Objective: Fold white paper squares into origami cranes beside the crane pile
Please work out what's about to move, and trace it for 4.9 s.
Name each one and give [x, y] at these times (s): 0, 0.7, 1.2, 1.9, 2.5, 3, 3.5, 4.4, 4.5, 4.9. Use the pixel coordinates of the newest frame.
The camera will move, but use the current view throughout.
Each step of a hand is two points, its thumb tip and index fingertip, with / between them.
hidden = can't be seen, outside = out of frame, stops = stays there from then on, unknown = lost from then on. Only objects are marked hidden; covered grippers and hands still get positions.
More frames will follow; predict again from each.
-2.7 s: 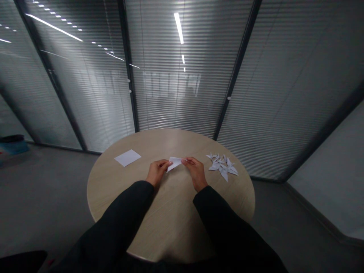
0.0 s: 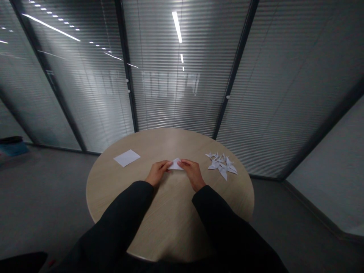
white origami paper: [176, 165] [178, 171] [179, 172] [178, 173] [179, 168] [179, 168] [174, 163] stops
left hand: [173, 162]/[173, 167] [176, 167]/[175, 174] [177, 168]/[175, 174] [176, 166]/[173, 171] [171, 161]/[173, 166] [171, 162]/[167, 169] [163, 158]/[163, 165] [173, 167]/[174, 160] stops

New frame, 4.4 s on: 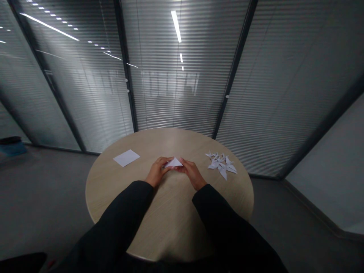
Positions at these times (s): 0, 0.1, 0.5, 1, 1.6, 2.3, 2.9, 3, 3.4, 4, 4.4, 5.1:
white origami paper: [175, 163] [175, 163] [177, 163] [170, 161] [170, 166] [173, 165] [174, 164] [174, 164] [174, 164] [175, 166] [172, 170] [170, 170]
left hand: [173, 166]/[174, 159] [173, 166]/[173, 159] [173, 166]/[174, 158] [166, 157]/[169, 161] [168, 158]/[169, 163] [172, 163]/[169, 152] [171, 163]/[171, 158] [171, 163]/[171, 159] [171, 163]/[171, 160] [169, 161]/[167, 160] [170, 161]/[167, 164] [171, 162]/[168, 161]
right hand: [180, 159]/[174, 163] [180, 159]/[175, 163] [181, 159]/[176, 163] [177, 164]/[178, 165] [174, 167]/[171, 163] [176, 165]/[174, 161] [178, 162]/[176, 160] [177, 162]/[175, 160] [178, 161]/[176, 161] [178, 162]/[176, 162] [175, 164]/[175, 165] [174, 166]/[174, 169]

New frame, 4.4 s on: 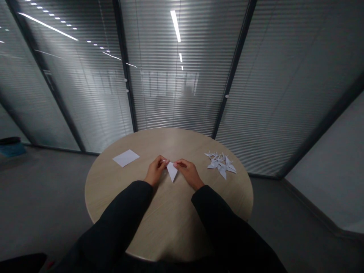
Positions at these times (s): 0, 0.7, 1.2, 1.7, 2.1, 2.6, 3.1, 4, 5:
left hand: [170, 161]/[167, 164] [170, 162]/[168, 161] [169, 161]/[167, 158] [172, 165]/[169, 157] [167, 159]/[169, 162] [171, 163]/[170, 160] [170, 161]/[169, 160] [166, 159]/[168, 156] [174, 166]/[174, 168]
right hand: [175, 164]/[174, 165] [174, 166]/[174, 169] [172, 170]/[174, 174] [179, 163]/[177, 158] [176, 164]/[174, 165] stops

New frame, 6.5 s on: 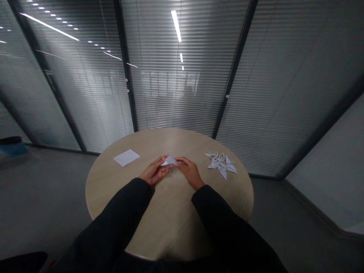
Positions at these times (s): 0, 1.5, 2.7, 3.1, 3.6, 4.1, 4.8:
left hand: [166, 159]/[168, 156] [169, 161]/[169, 161] [165, 159]/[169, 159] [170, 166]/[172, 160] [167, 161]/[165, 159] [173, 164]/[173, 160] [168, 160]/[168, 155]
right hand: [176, 163]/[174, 160] [176, 163]/[175, 161] [180, 159]/[177, 160] [182, 160]/[179, 161] [175, 164]/[175, 167] [171, 169]/[173, 169] [181, 161]/[178, 156]

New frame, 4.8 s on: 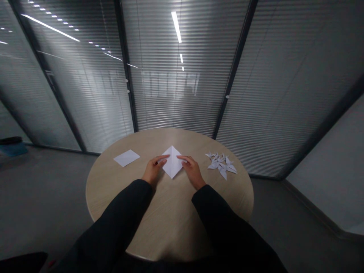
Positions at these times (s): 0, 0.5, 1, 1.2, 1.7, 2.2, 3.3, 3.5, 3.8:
left hand: [168, 160]/[168, 155] [167, 161]/[167, 157] [171, 164]/[171, 163] [171, 163]/[171, 163] [164, 158]/[162, 157] [156, 152]/[161, 157] [171, 169]/[171, 161] [170, 168]/[170, 160] [168, 163]/[163, 148]
right hand: [182, 162]/[178, 156] [179, 161]/[177, 158] [175, 165]/[173, 164] [174, 164]/[173, 165] [180, 160]/[179, 161] [182, 159]/[179, 164] [182, 162]/[183, 156] [181, 164]/[182, 150] [180, 162]/[179, 154]

